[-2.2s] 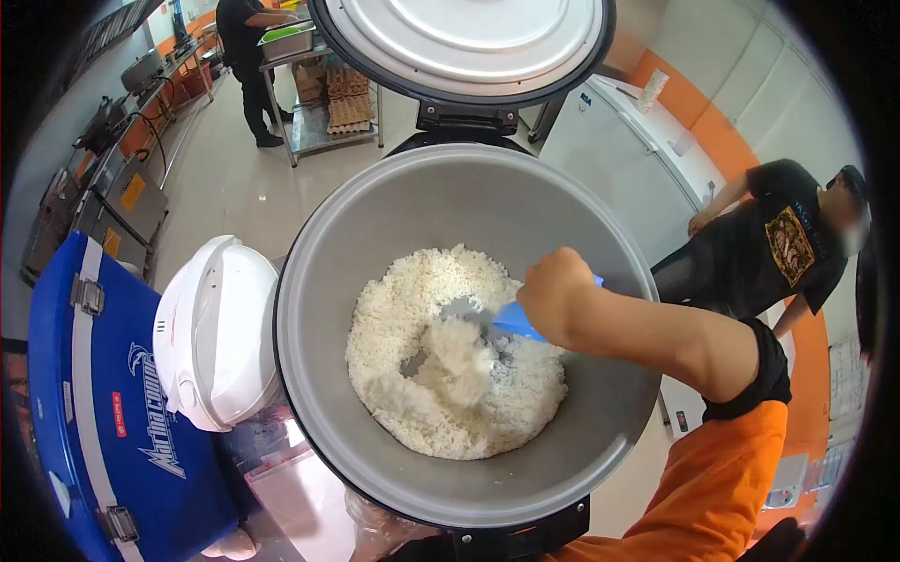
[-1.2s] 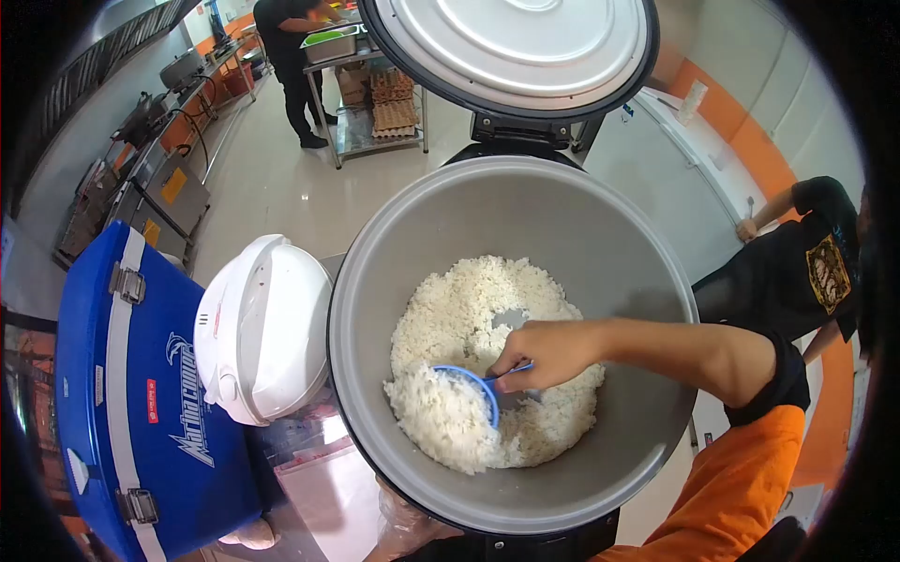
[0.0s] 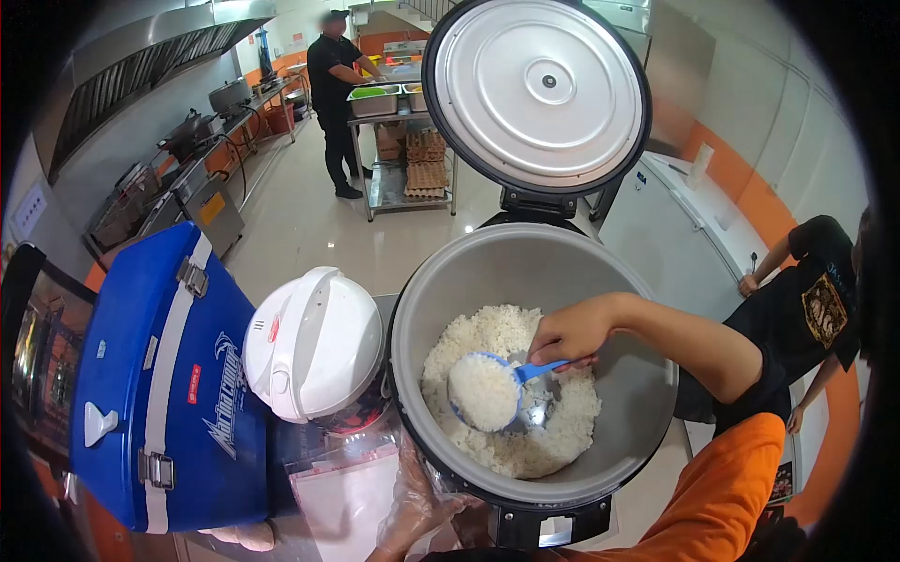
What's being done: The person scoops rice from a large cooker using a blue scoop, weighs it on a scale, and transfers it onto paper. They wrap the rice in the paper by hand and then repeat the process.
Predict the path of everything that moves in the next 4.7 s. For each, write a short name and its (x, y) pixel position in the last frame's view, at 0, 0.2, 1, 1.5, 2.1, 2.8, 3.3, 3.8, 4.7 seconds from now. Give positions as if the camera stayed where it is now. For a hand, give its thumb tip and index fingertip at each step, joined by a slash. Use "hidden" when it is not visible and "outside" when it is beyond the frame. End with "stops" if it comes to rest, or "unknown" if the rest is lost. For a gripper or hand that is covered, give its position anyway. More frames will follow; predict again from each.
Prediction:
blue plastic rice scoop: (498, 385) (505, 378) (479, 399) (469, 393) (440, 395) (434, 395) (468, 377) (530, 300) (513, 384)
left hand: (473, 500)/(406, 435) (476, 498)/(406, 433) (456, 508)/(424, 461) (460, 504)/(417, 456) (480, 491)/(416, 439) (486, 494)/(411, 441) (480, 486)/(413, 435) (449, 498)/(397, 461) (486, 513)/(429, 464)
right hand: (536, 361)/(561, 368) (542, 360)/(569, 369) (507, 385)/(542, 386) (505, 406)/(523, 411) (476, 419)/(486, 415) (470, 425)/(479, 416) (500, 360)/(522, 367) (585, 320)/(576, 310) (562, 403)/(574, 428)

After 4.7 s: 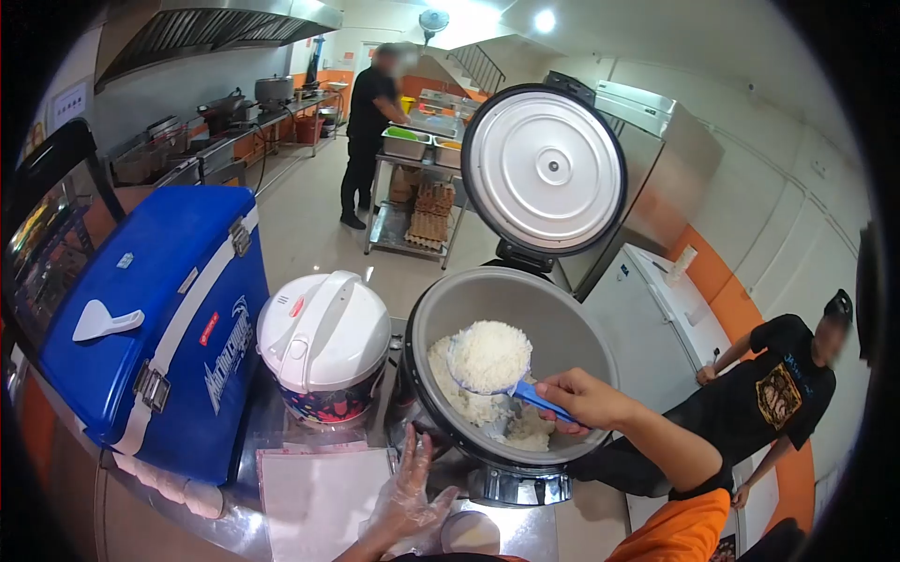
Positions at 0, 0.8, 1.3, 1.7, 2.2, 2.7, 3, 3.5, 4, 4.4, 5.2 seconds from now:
blue plastic rice scoop: (503, 374) (482, 382) (531, 334) (558, 315) (541, 326) (528, 322) (524, 319) (526, 319) (591, 371) (562, 553) (486, 538)
left hand: (459, 491)/(426, 431) (405, 490)/(373, 447) (360, 498)/(332, 461) (355, 521)/(323, 486) (343, 537)/(311, 505) (335, 545)/(301, 514) (332, 539)/(299, 509) (333, 533)/(300, 501) (344, 532)/(316, 500) (377, 542)/(358, 511) outside/(377, 551)
right hand: (537, 391)/(543, 414) (513, 384)/(525, 402) (560, 357)/(559, 372) (584, 348)/(583, 355) (570, 354)/(565, 372) (556, 349)/(555, 366) (554, 348)/(548, 366) (553, 346)/(550, 366) (615, 406)/(602, 426) outside (505, 550)/(498, 551)

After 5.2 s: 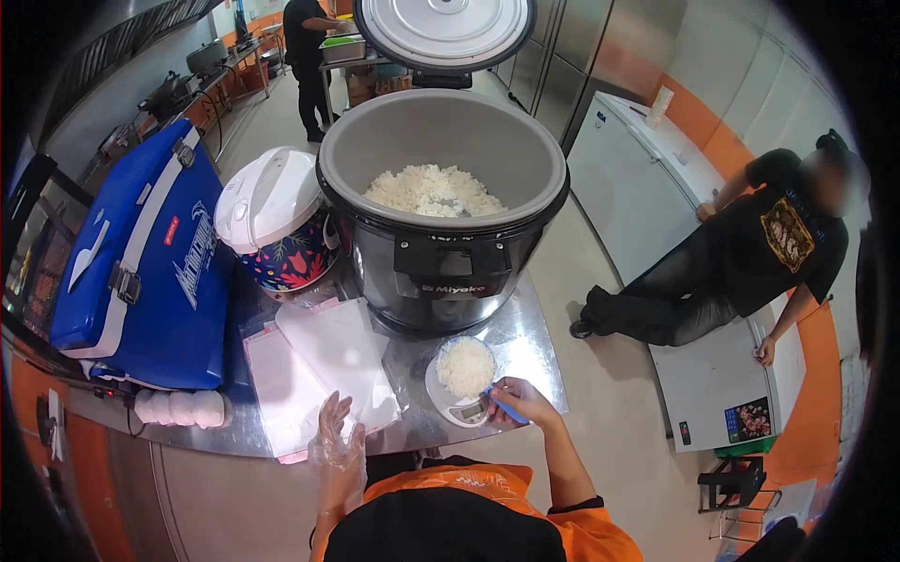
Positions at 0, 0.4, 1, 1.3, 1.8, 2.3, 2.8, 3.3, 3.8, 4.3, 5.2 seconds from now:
blue plastic rice scoop: (475, 379) (476, 379) (478, 380) (472, 376) (657, 121) (379, 198) (364, 178) (392, 188) (390, 185) (383, 183) (394, 199)
left hand: (360, 426)/(335, 393) (370, 422)/(348, 387) (371, 419)/(347, 385) (371, 403)/(346, 369) (324, 350)/(296, 315) (364, 273)/(330, 229) (373, 277)/(334, 225) (371, 293)/(333, 241) (370, 287)/(328, 234) (375, 282)/(333, 229) (370, 260)/(321, 219)
right hand: (493, 388)/(490, 393) (520, 381)/(511, 390) (532, 370)/(519, 382) (491, 383)/(485, 407) (673, 150)/(662, 182) (417, 205)/(412, 208) (400, 170)/(407, 178) (430, 169)/(437, 179) (419, 162)/(440, 183) (409, 173)/(431, 193) (412, 170)/(437, 180)

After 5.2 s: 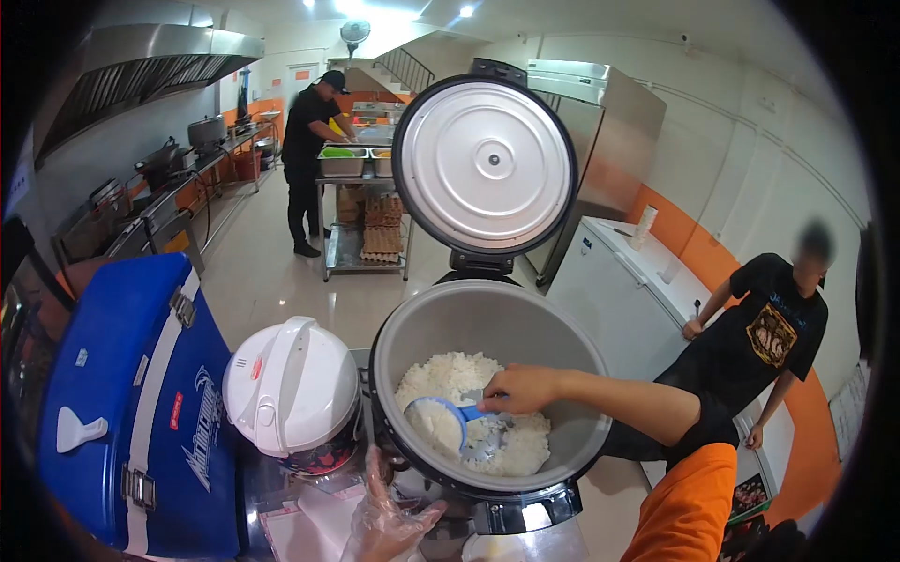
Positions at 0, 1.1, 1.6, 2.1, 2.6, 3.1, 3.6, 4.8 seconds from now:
blue plastic rice scoop: (447, 420) (497, 379) (535, 375) (448, 393) (462, 385) (607, 474) (525, 555) (518, 556)
left hand: (443, 502)/(375, 448) (408, 503)/(348, 448) (400, 522)/(366, 479) (422, 544)/(383, 499) (446, 527)/(399, 476) (376, 560)/(343, 525) outside outside
right hand: (477, 405)/(495, 406) (541, 372)/(558, 393) (582, 379)/(585, 397) (480, 392)/(504, 408) (504, 399)/(516, 426) (643, 478)/(633, 495) outside (576, 542)/(559, 550)

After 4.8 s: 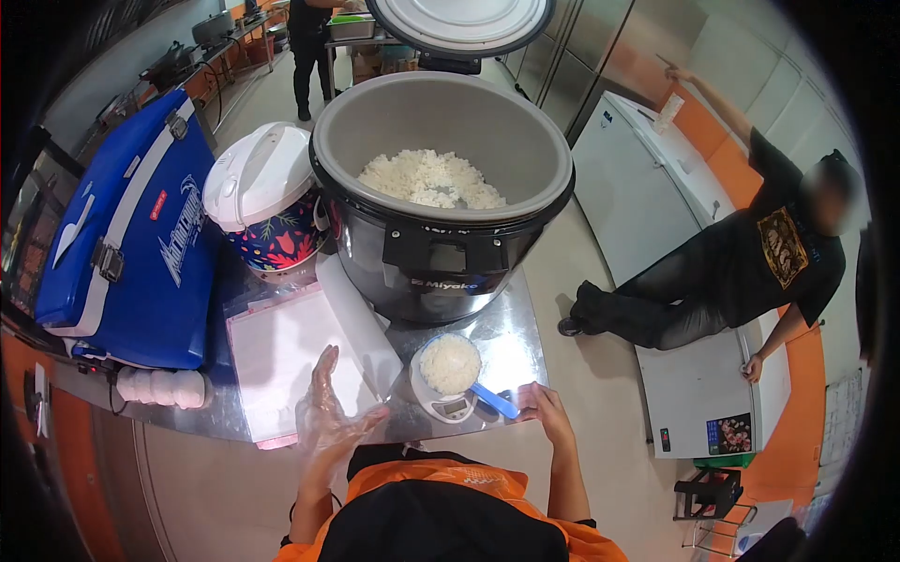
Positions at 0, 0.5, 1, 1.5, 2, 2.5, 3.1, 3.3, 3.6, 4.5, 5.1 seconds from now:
blue plastic rice scoop: (463, 375) (463, 375) (463, 375) (463, 375) (463, 375) (463, 375) (463, 375) (463, 375) (463, 375) (460, 374) (480, 356)
white wrapping paper sheet: (359, 330) (358, 326) (338, 338) (329, 344) (331, 330) (297, 361) (297, 366) (294, 364) (305, 366) (310, 356) (299, 367)
left hand: (379, 398)/(336, 349) (399, 390)/(382, 353) (313, 390)/(314, 396) (302, 419)/(285, 421) (310, 392)/(309, 374) (282, 420)/(281, 416) (294, 438)/(297, 436) (293, 429)/(297, 428) (301, 421)/(308, 415) (331, 344)/(311, 313) (317, 351)/(298, 324)
right hand: (536, 380)/(517, 389) (553, 380)/(536, 386) (528, 371)/(518, 372) (516, 359)/(511, 360) (524, 368)/(518, 370) unknown

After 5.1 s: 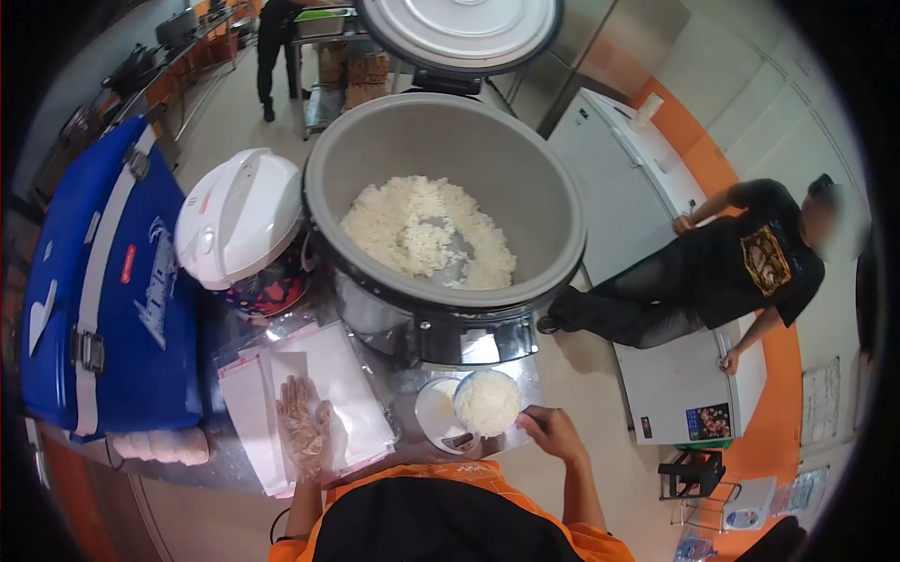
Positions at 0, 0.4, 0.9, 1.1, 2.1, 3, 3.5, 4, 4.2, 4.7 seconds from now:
blue plastic rice scoop: (494, 406) (405, 424) (385, 422) (388, 427) (325, 402) (299, 413) (294, 415) (296, 416) (301, 415) (285, 414)
white wrapping paper sheet: (298, 407) (264, 431) (251, 464) (226, 457) (293, 423) (296, 419) (292, 425) (277, 426) (287, 433) (287, 433)
left hand: (322, 403)/(300, 378) (270, 435)/(238, 420) (268, 455)/(234, 432) (241, 473)/(195, 473) (263, 432)/(269, 425) (272, 392)/(283, 374) (266, 392)/(282, 374) (264, 406)/(261, 376) (291, 462)/(282, 428) (300, 475)/(301, 475)
right hand: (518, 417)/(520, 419) (433, 436)/(438, 443) (409, 441)/(407, 448) (411, 445)/(412, 451) (359, 416)/(358, 407) (313, 416)/(319, 400) (307, 422)/(314, 403) (311, 420)/(313, 398) (325, 421)/(326, 403) (325, 421)/(320, 404)

